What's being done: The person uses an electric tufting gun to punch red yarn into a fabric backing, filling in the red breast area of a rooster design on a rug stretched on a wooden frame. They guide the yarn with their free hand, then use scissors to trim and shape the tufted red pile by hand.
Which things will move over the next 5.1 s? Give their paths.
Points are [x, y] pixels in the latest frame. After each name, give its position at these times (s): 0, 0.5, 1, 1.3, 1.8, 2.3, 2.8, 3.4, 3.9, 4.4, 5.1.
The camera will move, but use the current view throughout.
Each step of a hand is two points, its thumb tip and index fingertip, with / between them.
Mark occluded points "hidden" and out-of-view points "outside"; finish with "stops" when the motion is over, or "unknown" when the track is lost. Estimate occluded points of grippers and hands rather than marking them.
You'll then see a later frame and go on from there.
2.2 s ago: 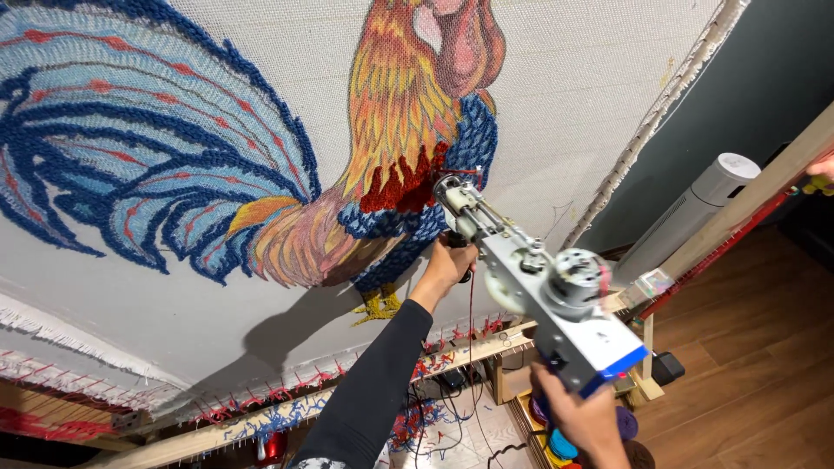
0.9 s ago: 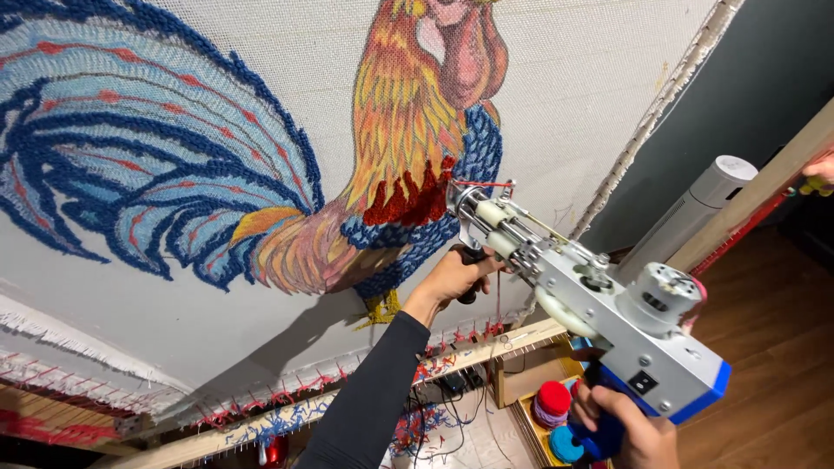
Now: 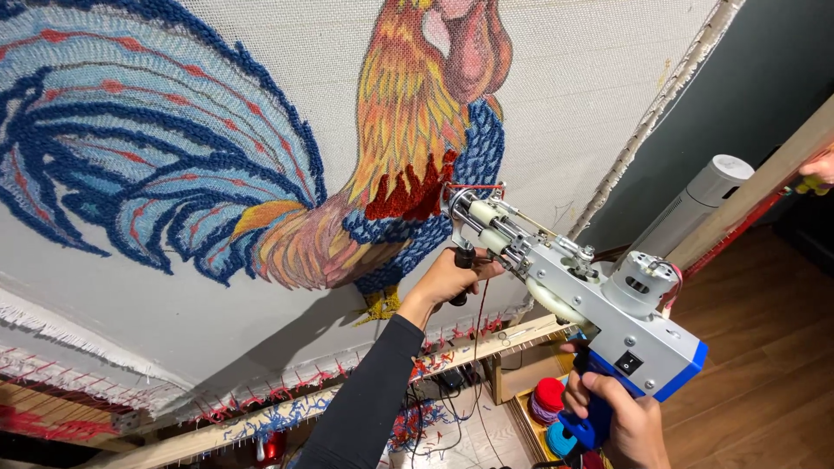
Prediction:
silver and blue electric tufting gun: [584, 297] [541, 289] [548, 287] [591, 290] [657, 300] [686, 303] [677, 307] [664, 309] [651, 309] [630, 314] [604, 295]
left hand: [497, 271]/[493, 268] [472, 241]/[461, 252] [475, 233]/[472, 243] [494, 251]/[488, 259] [527, 258]/[538, 263] [501, 227]/[481, 201] [450, 192]/[445, 185] [451, 192]/[444, 189] [454, 210]/[441, 215] [439, 203]/[433, 205] [515, 266]/[500, 256]
right hand: [589, 378]/[567, 348] [524, 353]/[515, 337] [539, 354]/[537, 339] [584, 367]/[586, 354] [670, 390]/[632, 347] [693, 399]/[653, 351] [687, 406]/[653, 355] [682, 405]/[649, 360] [674, 403]/[635, 364] [649, 399]/[633, 358] [616, 373]/[597, 340]

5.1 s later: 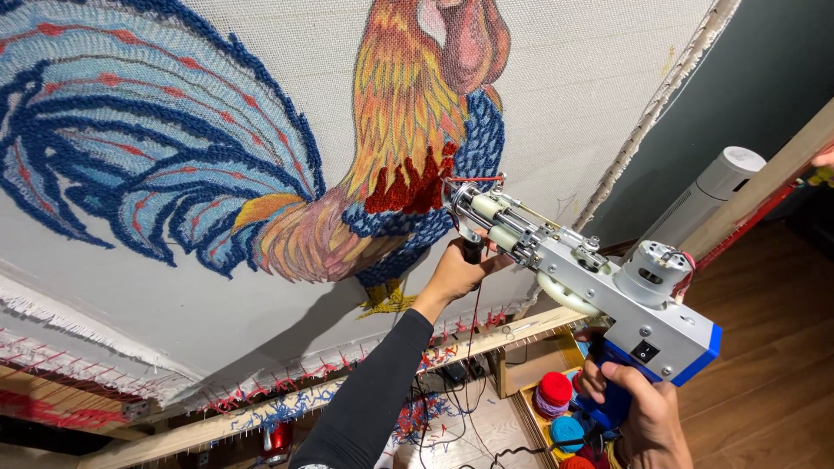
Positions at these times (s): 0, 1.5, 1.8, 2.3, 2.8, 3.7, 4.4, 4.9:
silver and blue electric tufting gun: [597, 289] [528, 272] [530, 268] [580, 281] [637, 292] [624, 310] [612, 306] [597, 297]
left hand: [509, 260]/[495, 250] [466, 233]/[458, 231] [467, 226]/[461, 223] [485, 243]/[484, 246] [518, 254]/[517, 251] [442, 194]/[430, 194] [436, 183]/[426, 184] [488, 257]/[485, 242]
right hand: [608, 368]/[590, 334] [544, 351]/[546, 336] [543, 349]/[545, 339] [585, 365]/[586, 345] [650, 383]/[630, 338] [633, 401]/[617, 354] [621, 402]/[607, 354] [605, 392]/[588, 351]

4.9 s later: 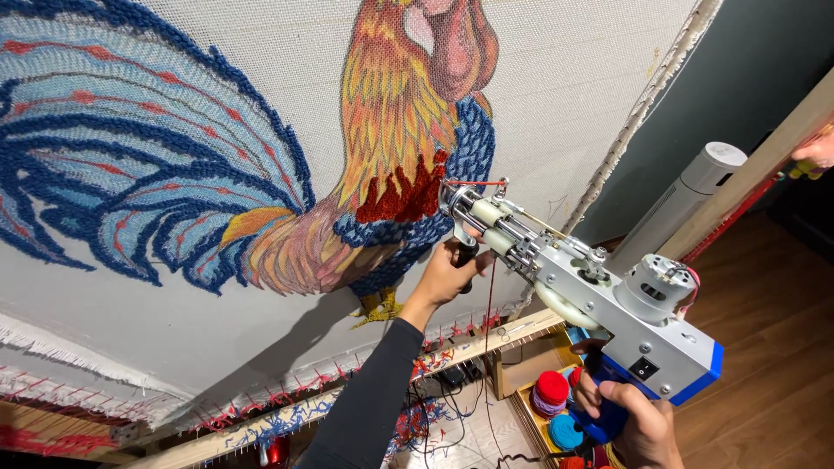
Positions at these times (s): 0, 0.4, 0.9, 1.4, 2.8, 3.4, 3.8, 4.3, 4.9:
silver and blue electric tufting gun: [597, 294] [590, 291] [554, 294] [533, 286] [633, 294] [638, 291] [618, 282] [603, 274] [559, 257]
left hand: [487, 259]/[483, 244] [497, 262]/[493, 249] [483, 247]/[467, 249] [473, 232]/[470, 237] [521, 254]/[522, 252] [456, 204]/[467, 202] [510, 250]/[507, 243] [501, 240]/[498, 241] [480, 216]/[476, 223]
right hand: [610, 389]/[591, 348] [599, 382]/[575, 347] [558, 382]/[562, 364] [529, 369]/[534, 361] [645, 393]/[630, 336] [656, 393]/[638, 335] [637, 382]/[615, 345] [619, 365]/[604, 336] [558, 331]/[550, 315]

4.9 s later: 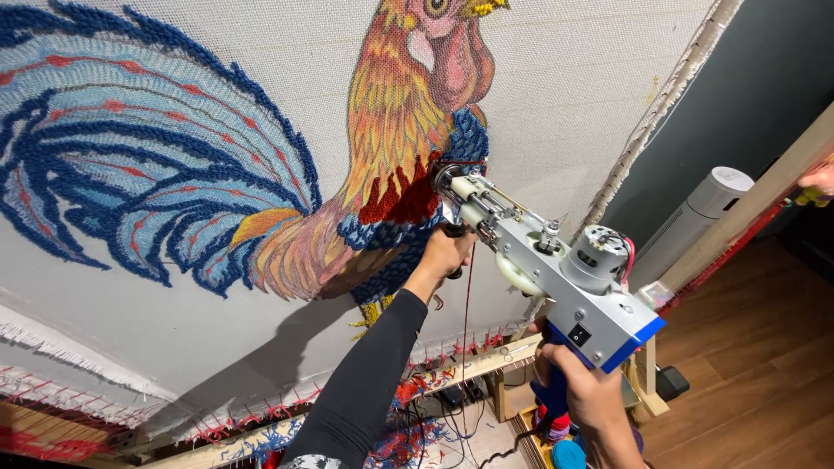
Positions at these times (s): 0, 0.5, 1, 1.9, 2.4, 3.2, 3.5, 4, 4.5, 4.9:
silver and blue electric tufting gun: [555, 276] [566, 275] [627, 295] [614, 294] [558, 279] [567, 274] [595, 275] [659, 293] [656, 300] [641, 302]
left hand: [480, 235]/[476, 241] [484, 232]/[480, 237] [512, 253]/[511, 258] [509, 264]/[511, 266] [479, 240]/[478, 242] [485, 234]/[479, 235] [497, 239]/[491, 239] [525, 243]/[528, 245] [457, 196]/[469, 191] [485, 255]/[487, 235]
right hand: [551, 349]/[543, 333] [558, 353]/[547, 335] [638, 389]/[624, 357] [628, 386]/[612, 355] [551, 360]/[535, 334] [566, 355]/[552, 330] [599, 359]/[580, 324] [679, 402]/[653, 350] [682, 404]/[656, 359] [664, 400]/[642, 367]

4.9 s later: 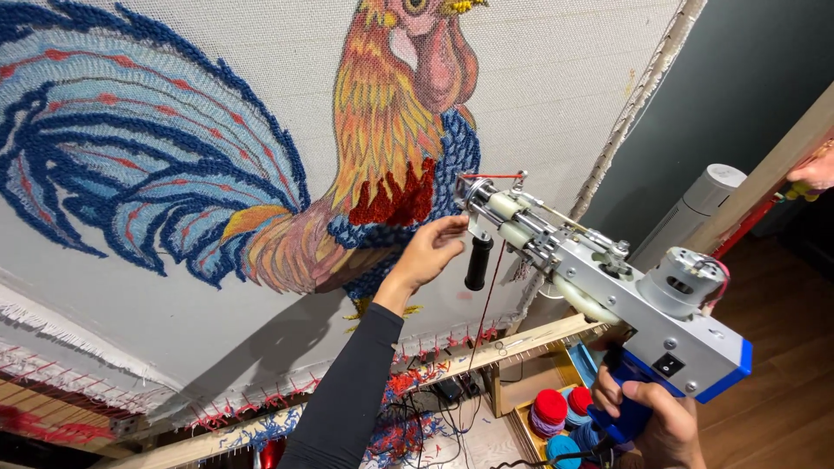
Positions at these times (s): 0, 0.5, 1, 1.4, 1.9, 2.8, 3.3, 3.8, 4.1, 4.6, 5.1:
silver and blue electric tufting gun: [615, 289] [591, 278] [568, 268] [533, 275] [539, 276] [613, 283] [633, 287] [603, 288] [593, 286] [583, 274] [548, 258]
left hand: [467, 244]/[470, 226] [499, 253]/[490, 255] [491, 241]/[481, 247] [463, 231]/[462, 241] [464, 229]/[462, 239] [504, 239]/[505, 247] [432, 187]/[452, 183] [495, 255]/[498, 242] [498, 254]/[493, 261] [494, 247]/[485, 244] [478, 224]/[471, 239]
right hand: [634, 384]/[615, 353] [608, 366]/[591, 320] [584, 353]/[571, 319] [526, 346]/[523, 340] [532, 347]/[524, 330] [623, 383]/[587, 342] [647, 393]/[623, 349] [620, 385]/[585, 345] [608, 381]/[574, 341] [595, 362]/[570, 326] [540, 335]/[533, 316]

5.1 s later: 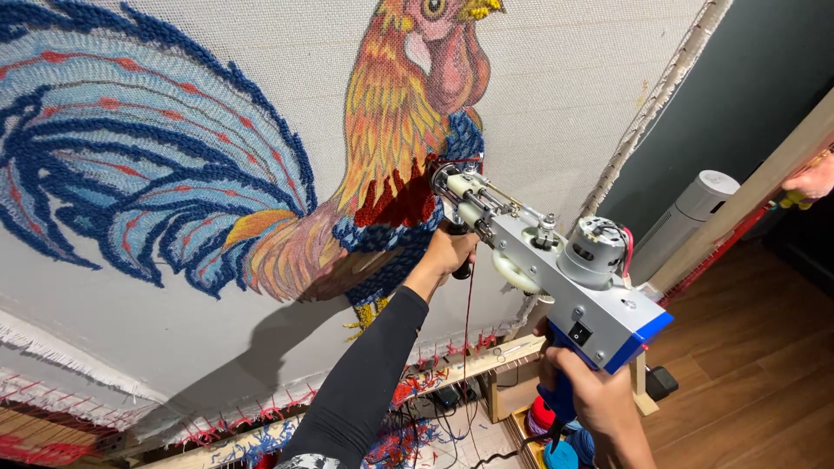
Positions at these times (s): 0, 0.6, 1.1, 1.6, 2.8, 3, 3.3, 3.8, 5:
silver and blue electric tufting gun: [555, 271] [564, 272] [629, 289] [649, 290] [599, 289] [595, 288] [591, 286] [550, 277] [574, 287]
left hand: [480, 235]/[474, 250] [486, 234]/[482, 243] [514, 251]/[515, 256] [529, 257]/[525, 259] [504, 270]/[499, 270] [496, 263]/[498, 271] [497, 262]/[497, 269] [475, 244]/[469, 249] [485, 251]/[483, 247]
right hand: [553, 351]/[545, 332] [561, 359]/[548, 332] [644, 391]/[626, 354] [667, 395]/[634, 363] [621, 382]/[588, 343] [617, 383]/[587, 342] [612, 384]/[585, 342] [550, 364]/[547, 342] [569, 370]/[569, 363]

